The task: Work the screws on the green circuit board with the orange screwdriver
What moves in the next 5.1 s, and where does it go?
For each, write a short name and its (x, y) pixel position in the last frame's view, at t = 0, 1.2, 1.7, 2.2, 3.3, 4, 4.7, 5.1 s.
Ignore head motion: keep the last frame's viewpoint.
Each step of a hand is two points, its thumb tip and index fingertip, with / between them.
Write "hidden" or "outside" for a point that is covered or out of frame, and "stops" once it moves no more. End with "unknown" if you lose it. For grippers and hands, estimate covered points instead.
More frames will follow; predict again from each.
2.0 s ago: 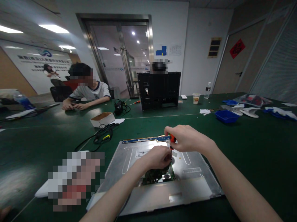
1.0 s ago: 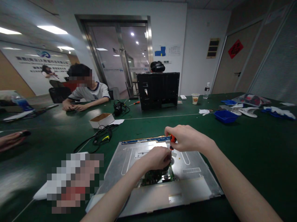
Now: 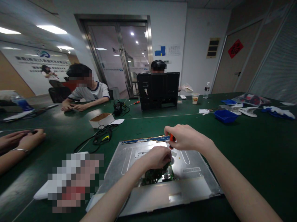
orange and black screwdriver: (171, 145) (179, 138) (183, 139) (190, 151) (188, 147) (189, 150) (181, 161) (177, 163)
left hand: (166, 160)/(167, 163) (142, 151)/(141, 150) (148, 155)/(148, 157) (173, 182)/(176, 183) (172, 178)/(174, 182) stops
right hand: (172, 142)/(168, 138) (178, 135)/(176, 130) (182, 136)/(180, 131) (191, 147)/(187, 141) (189, 135)/(190, 135) (190, 135)/(191, 139) (178, 154)/(180, 153) (169, 162)/(174, 155)

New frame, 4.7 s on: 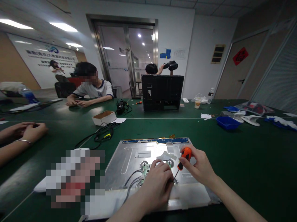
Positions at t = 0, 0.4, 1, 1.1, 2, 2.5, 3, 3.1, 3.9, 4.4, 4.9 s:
orange and black screwdriver: (181, 165) (177, 166) (174, 165) (175, 165) (176, 168) (177, 167) (177, 167) (177, 166) (176, 166) (176, 164) (177, 167)
left hand: (170, 185)/(173, 186) (170, 183)/(173, 185) (169, 183)/(174, 185) (170, 184)/(174, 186) (172, 183)/(177, 181) (171, 184)/(176, 182) (171, 183)/(176, 180) (170, 183)/(176, 180) (172, 183)/(178, 179) (170, 183)/(176, 180) (171, 183)/(175, 180)
right hand: (179, 158)/(180, 157) (170, 165)/(175, 158) (172, 167)/(168, 160) (170, 167)/(171, 162) (177, 171)/(173, 165) (178, 168)/(172, 163) (178, 168)/(172, 162) (175, 167)/(172, 160) (174, 167)/(172, 166) (173, 165)/(171, 163) (178, 166)/(173, 163)

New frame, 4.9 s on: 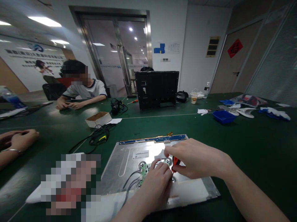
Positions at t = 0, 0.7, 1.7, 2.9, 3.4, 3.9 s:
right hand: (176, 166)/(171, 163) (172, 169)/(167, 163) (170, 166)/(168, 163) (171, 168)/(169, 165) (173, 168)/(168, 164) (174, 169)/(168, 165)

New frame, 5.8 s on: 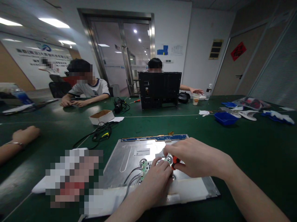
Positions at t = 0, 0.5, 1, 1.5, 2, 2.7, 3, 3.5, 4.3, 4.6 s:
right hand: (175, 165)/(169, 161) (171, 164)/(169, 158) (172, 164)/(169, 161) (172, 163)/(169, 159) (172, 164)/(169, 160) (174, 162)/(166, 155) (176, 164)/(170, 159) (176, 163)/(170, 156) (174, 159)/(170, 153) (178, 162)/(173, 158)

